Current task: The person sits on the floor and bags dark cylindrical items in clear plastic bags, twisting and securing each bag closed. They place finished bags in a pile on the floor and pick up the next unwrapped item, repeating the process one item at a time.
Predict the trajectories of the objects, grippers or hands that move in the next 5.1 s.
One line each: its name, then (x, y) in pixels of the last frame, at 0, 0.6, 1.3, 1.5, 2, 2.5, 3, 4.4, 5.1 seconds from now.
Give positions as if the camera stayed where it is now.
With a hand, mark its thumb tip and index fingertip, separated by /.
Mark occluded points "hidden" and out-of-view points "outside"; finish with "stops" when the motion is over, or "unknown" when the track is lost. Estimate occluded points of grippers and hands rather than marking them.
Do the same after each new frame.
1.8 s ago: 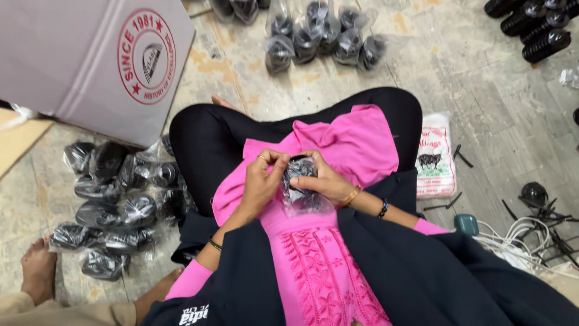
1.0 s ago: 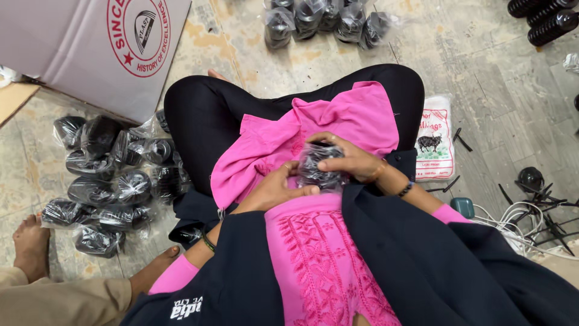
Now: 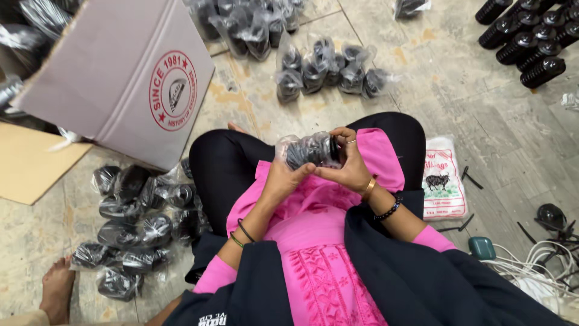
black ribbed cylinder in clear bag: (312, 152) (314, 159) (310, 162) (309, 161) (291, 167) (272, 164) (266, 169) (304, 175) (303, 148)
left hand: (312, 164)/(297, 140) (317, 168)/(299, 139) (307, 167)/(292, 145) (277, 151)/(294, 144) (267, 159)/(275, 149) (262, 155)/(261, 148) (257, 154)/(256, 162) (292, 185)/(287, 178) (294, 138)/(288, 129)
right hand: (316, 170)/(332, 132) (317, 181)/(330, 139) (315, 184)/(326, 142) (313, 181)/(326, 142) (286, 183)/(293, 148) (266, 184)/(268, 148) (259, 192)/(258, 146) (301, 169)/(305, 161) (330, 133)/(333, 130)

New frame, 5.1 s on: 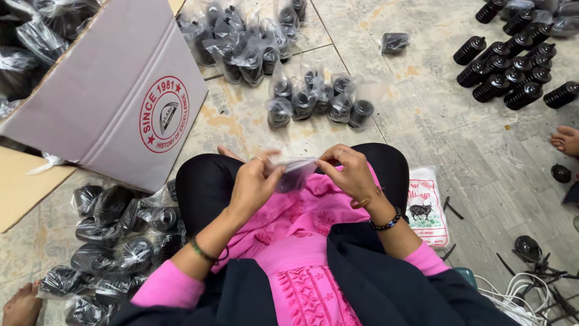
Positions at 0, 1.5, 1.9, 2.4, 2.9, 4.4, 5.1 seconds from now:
black ribbed cylinder in clear bag: (291, 177) (297, 200) (294, 190) (300, 181) (299, 194) stops
left hand: (282, 166)/(276, 157) (297, 176)/(291, 177) (292, 184)/(288, 183) (287, 176)/(281, 180) (294, 185)/(290, 187) (300, 174)/(295, 175) (295, 179)/(292, 181)
right hand: (318, 163)/(321, 160) (298, 182)/(297, 177) (299, 186)/(290, 175) (297, 188)/(300, 184) (303, 184)/(304, 184) (305, 182)/(303, 173) (303, 179)/(302, 176)

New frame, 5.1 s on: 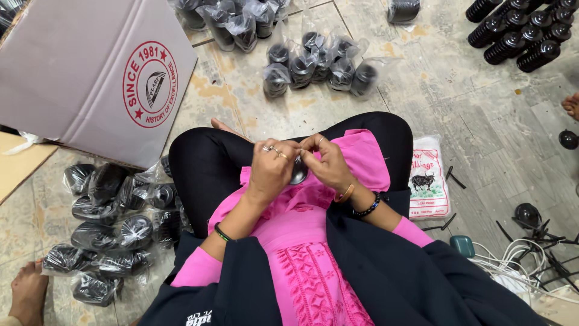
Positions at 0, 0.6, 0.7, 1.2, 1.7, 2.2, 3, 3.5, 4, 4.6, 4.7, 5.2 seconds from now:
black ribbed cylinder in clear bag: (297, 168) (294, 160) (290, 148) (183, 172) (37, 203) stops
black ribbed cylinder in clear bag: (364, 79) (364, 79) (364, 79) (366, 73) (345, 93) (296, 95) (305, 154) (299, 163) (272, 192) (301, 197) (292, 180) (303, 180)
left hand: (294, 153)/(291, 155) (286, 146)/(281, 149) (279, 144)/(274, 147) (123, 181)/(115, 189) (289, 122)/(288, 120) (279, 95)/(280, 97) (276, 145)/(277, 145) (294, 154)/(290, 154) (271, 179)/(259, 170) (281, 178)/(285, 171) (284, 180)/(288, 172) (274, 189)/(272, 182)
right hand: (302, 153)/(301, 150) (298, 151)/(301, 148) (299, 141)/(303, 142) (348, 72)/(369, 51) (327, 108)/(345, 79) (293, 103)/(296, 93) (314, 149)/(290, 128) (306, 180)/(291, 149) (326, 175)/(334, 167) (284, 186)/(275, 163) (286, 187)/(275, 169) (318, 183)/(318, 174)

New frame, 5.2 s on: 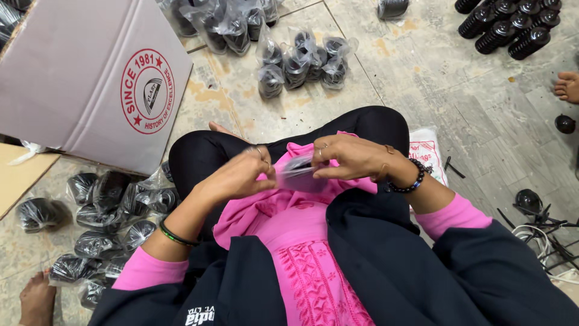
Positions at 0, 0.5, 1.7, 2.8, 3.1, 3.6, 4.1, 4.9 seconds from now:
black ribbed cylinder in clear bag: (301, 174) (285, 171) (306, 163) (304, 173) (302, 154) (293, 148) (299, 175) (292, 155)
left hand: (274, 187)/(273, 180) (278, 155)/(267, 155) (296, 156)/(288, 160) (294, 163)/(291, 165) (289, 152)/(281, 155) (275, 151)/(269, 156) (302, 159)/(297, 159) (288, 144)/(285, 147)
right hand: (317, 178)/(317, 170) (322, 154)/(324, 149) (302, 161)/(299, 143) (303, 159)/(302, 158) (299, 155)/(296, 145) (306, 140)/(310, 140) (303, 150)/(305, 148) (299, 156)/(299, 150)

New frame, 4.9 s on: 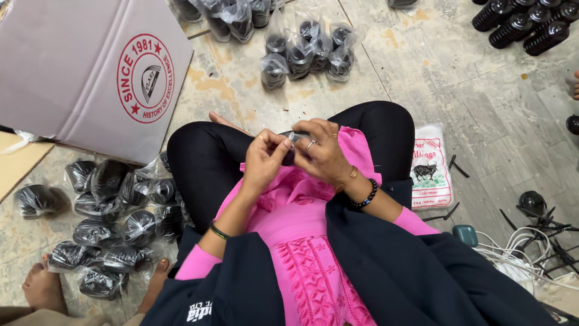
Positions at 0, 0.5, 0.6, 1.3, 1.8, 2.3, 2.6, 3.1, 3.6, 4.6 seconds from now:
black ribbed cylinder in clear bag: (292, 149) (293, 147) (295, 156) (222, 156) (98, 214) stops
black ribbed cylinder in clear bag: (273, 71) (273, 71) (273, 71) (273, 71) (272, 75) (289, 98) (287, 99) (282, 143) (292, 168) (297, 166)
left hand: (288, 138)/(285, 142) (292, 145)/(286, 148) (284, 144)/(278, 146) (185, 151)/(181, 153) (255, 100)/(254, 98) (289, 90)/(286, 95) (283, 99)/(281, 96) (291, 134)/(293, 131) (275, 174)/(268, 165) (269, 137)/(274, 149)
right hand: (299, 151)/(300, 146) (300, 149)/(301, 144) (297, 146)/(298, 141) (271, 136)/(274, 132) (265, 82)/(263, 59) (277, 111)/(288, 79) (281, 124)/(287, 77) (294, 161)/(288, 108) (316, 171)/(321, 160) (318, 135)/(319, 130)

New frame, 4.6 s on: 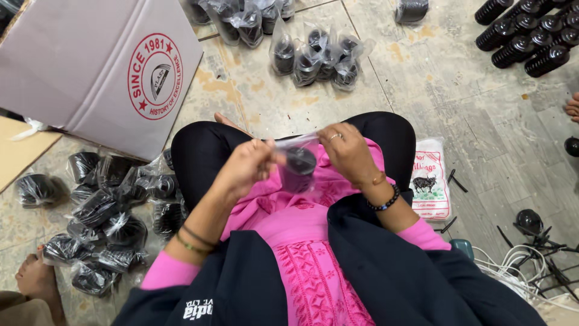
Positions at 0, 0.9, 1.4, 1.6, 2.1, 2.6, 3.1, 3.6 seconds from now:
black ribbed cylinder in clear bag: (299, 169) (293, 173) (293, 165) (295, 173) (297, 152) (297, 148) (291, 143) (289, 160)
left hand: (272, 140)/(276, 152) (293, 148)/(286, 153) (293, 152)/(287, 156) (293, 153)/(290, 152) (297, 146)/(289, 149) (295, 146)/(288, 149) (289, 142)/(283, 144) (290, 142)/(293, 142)
right hand: (321, 141)/(322, 136) (299, 157)/(298, 146) (301, 163)/(302, 160) (301, 155)/(302, 153) (304, 150)/(305, 145) (301, 150)/(303, 144) (302, 140)/(304, 137) (292, 156)/(297, 152)

